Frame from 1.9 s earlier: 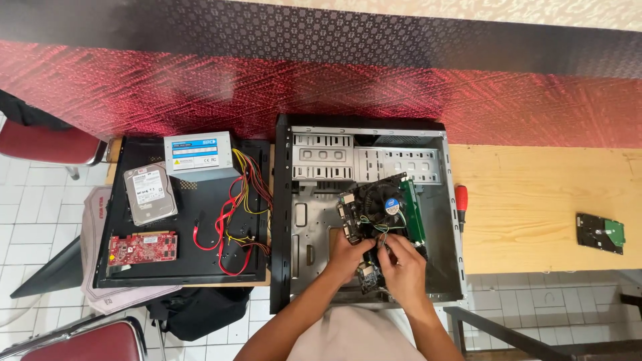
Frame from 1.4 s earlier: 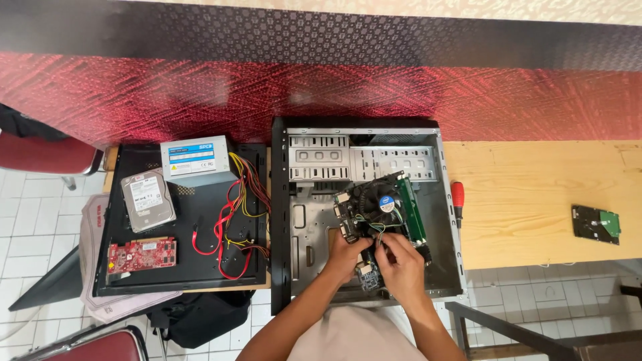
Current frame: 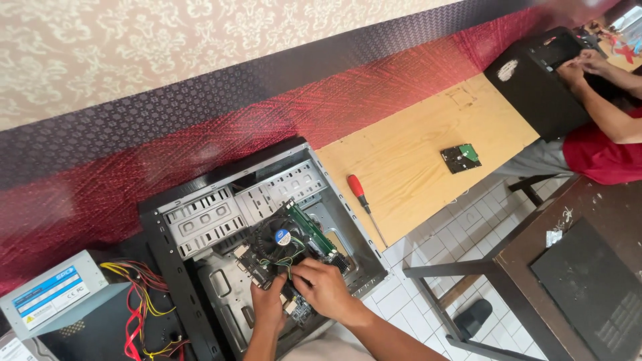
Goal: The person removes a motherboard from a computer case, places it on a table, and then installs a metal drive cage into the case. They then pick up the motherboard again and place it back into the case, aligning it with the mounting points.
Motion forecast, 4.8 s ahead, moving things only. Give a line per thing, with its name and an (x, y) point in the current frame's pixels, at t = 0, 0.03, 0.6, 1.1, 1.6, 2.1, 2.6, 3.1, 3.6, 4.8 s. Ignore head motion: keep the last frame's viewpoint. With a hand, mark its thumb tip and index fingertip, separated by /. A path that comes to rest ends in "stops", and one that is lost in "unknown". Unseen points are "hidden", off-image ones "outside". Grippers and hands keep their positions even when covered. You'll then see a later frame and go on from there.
black motherboard with CPU fan: (288, 256) (287, 256) (286, 257) (295, 259) (300, 261) (301, 265) (335, 236) (265, 200) (269, 208) (275, 254)
left hand: (285, 273)/(276, 262) (284, 273)/(277, 262) (287, 273)/(273, 268) (279, 275)/(254, 279) (282, 274)/(273, 274) (258, 274)/(267, 264) (223, 280)/(242, 267) (239, 214)/(219, 209) (253, 223)/(222, 217) (247, 277)/(225, 273)
right hand: (293, 275)/(288, 271) (293, 275)/(288, 272) (293, 276)/(291, 276) (338, 239)/(336, 242) (350, 235)/(338, 229) (334, 254)/(339, 242) (364, 235)/(348, 229) (295, 191)/(287, 183) (298, 197)/(289, 189) (298, 222)/(295, 216)

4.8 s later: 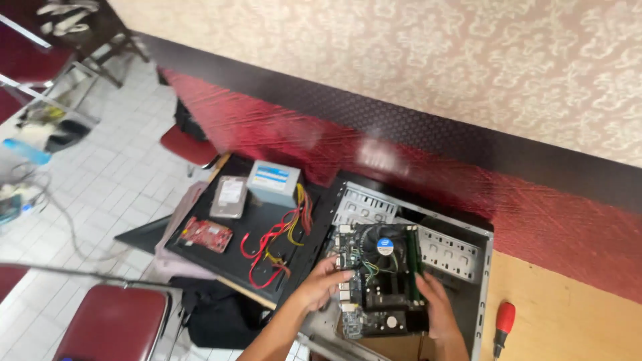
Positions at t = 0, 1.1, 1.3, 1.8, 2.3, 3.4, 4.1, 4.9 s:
black motherboard with CPU fan: (380, 279) (268, 177) stops
left hand: (349, 272)/(338, 256) (261, 193)/(252, 190) (260, 192)/(255, 194) (257, 201)/(260, 207) (282, 241)/(285, 242) (300, 351)/(319, 347) (323, 343)/(329, 338) (322, 335)/(327, 333)
right hand: (419, 277)/(421, 272) (473, 315)/(483, 335) (471, 316)/(484, 332) (468, 313)/(482, 324) (343, 328)/(347, 329) (315, 341)/(333, 351) (324, 342)/(335, 352) (339, 337)/(338, 346)

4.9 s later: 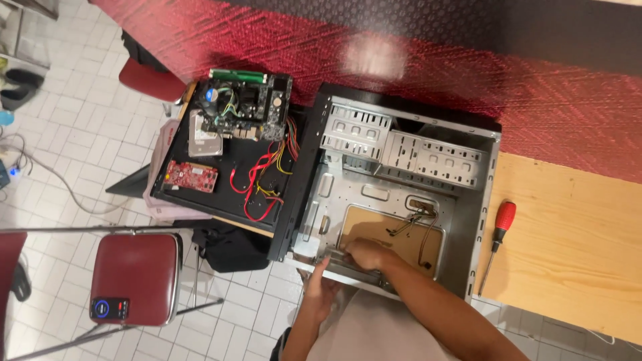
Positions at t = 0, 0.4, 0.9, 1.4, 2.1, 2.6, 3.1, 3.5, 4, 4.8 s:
silver metal I/O shield plate: (348, 260) (375, 204) (404, 207) (392, 199) (389, 192) (395, 193) (395, 193) (395, 192) (398, 191) (394, 194)
left hand: (327, 258)/(333, 255) (350, 269)/(348, 293) (407, 244)/(388, 212) (379, 222)/(377, 221) (383, 220)/(378, 207) (379, 223)/(382, 198) (378, 224)/(380, 204) (377, 218)/(379, 202) (379, 223)/(382, 200) (370, 218)/(384, 205)
right hand: (345, 257)/(345, 264) (383, 199)/(376, 194) (423, 200)/(412, 195) (419, 200)/(403, 196) (400, 206)/(395, 203) (399, 211)/(400, 207) (400, 209)/(400, 205) stops

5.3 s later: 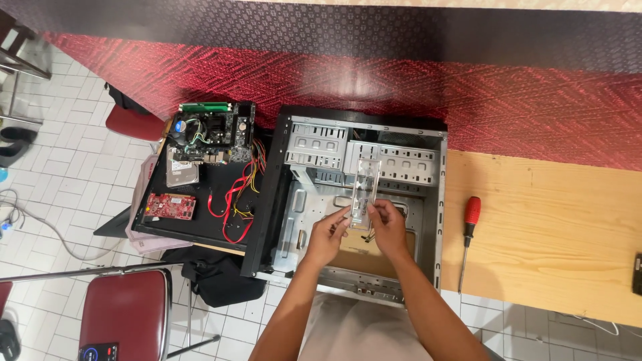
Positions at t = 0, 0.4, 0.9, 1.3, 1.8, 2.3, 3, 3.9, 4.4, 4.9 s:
silver metal I/O shield plate: (365, 194) (364, 194) (364, 193) (363, 195) (364, 194) (371, 190) (362, 210) (364, 196) (359, 199) (343, 209)
left hand: (347, 221)/(350, 205) (349, 223)/(353, 213) (344, 221)/(350, 215) (349, 223)/(352, 215) (344, 222)/(352, 214) (345, 222)/(345, 218) (336, 217)/(338, 210) (341, 212)/(341, 210) (347, 220)/(349, 221) (338, 213)/(339, 210)

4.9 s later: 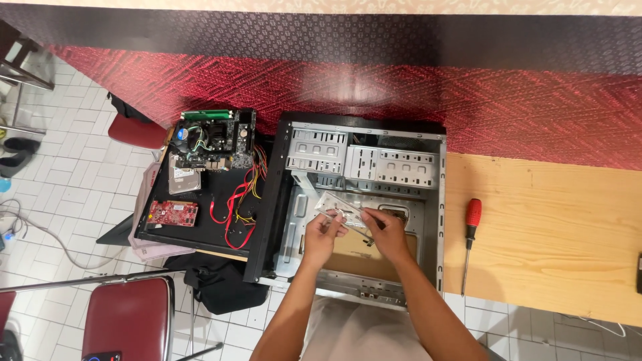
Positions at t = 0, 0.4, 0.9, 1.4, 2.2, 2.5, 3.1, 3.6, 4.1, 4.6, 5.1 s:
silver metal I/O shield plate: (344, 213) (343, 211) (342, 213) (341, 213) (342, 215) (341, 216) (342, 216) (336, 219) (332, 255) (336, 241) (326, 269)
left hand: (339, 217)/(339, 214) (333, 214)/(331, 210) (326, 211)/(329, 216) (323, 212)/(327, 214) (320, 210)/(330, 212) (320, 210)/(328, 212) (324, 211)/(330, 210) (307, 209)/(319, 213) (311, 226)/(324, 226) (277, 255)/(277, 246) (281, 286)/(294, 282)
right hand: (364, 214)/(362, 209) (379, 206)/(374, 216) (378, 206)/(374, 217) (375, 207)/(373, 218) (376, 207)/(373, 217) (375, 209)/(373, 219) (376, 207)/(375, 219) (367, 213)/(364, 221) (336, 251)/(336, 251) (341, 231)/(343, 238) (330, 260)/(338, 267)

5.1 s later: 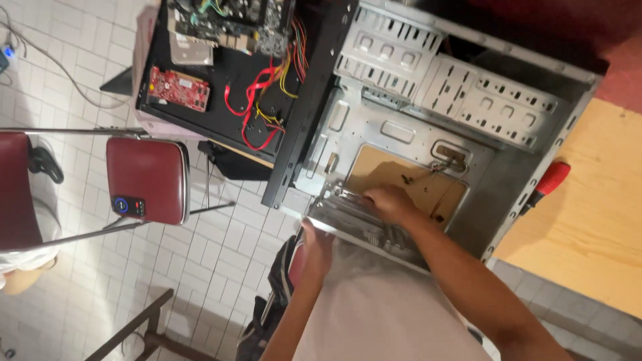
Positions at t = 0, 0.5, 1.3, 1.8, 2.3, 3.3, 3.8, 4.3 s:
silver metal I/O shield plate: (353, 204) (346, 211) (347, 216) (346, 215) (346, 217) (342, 214) stops
left hand: (302, 218)/(316, 207) (299, 214)/(319, 204) (331, 216)/(331, 211) (340, 217)/(332, 213) (341, 218)/(337, 215) (318, 213)/(305, 221) stops
right hand: (360, 196)/(367, 204) (352, 212)/(351, 213) (352, 213)/(372, 225) (350, 213)/(354, 214) (353, 210)/(363, 217) (345, 209)/(350, 215) (348, 202)/(353, 221) (344, 201)/(354, 222)

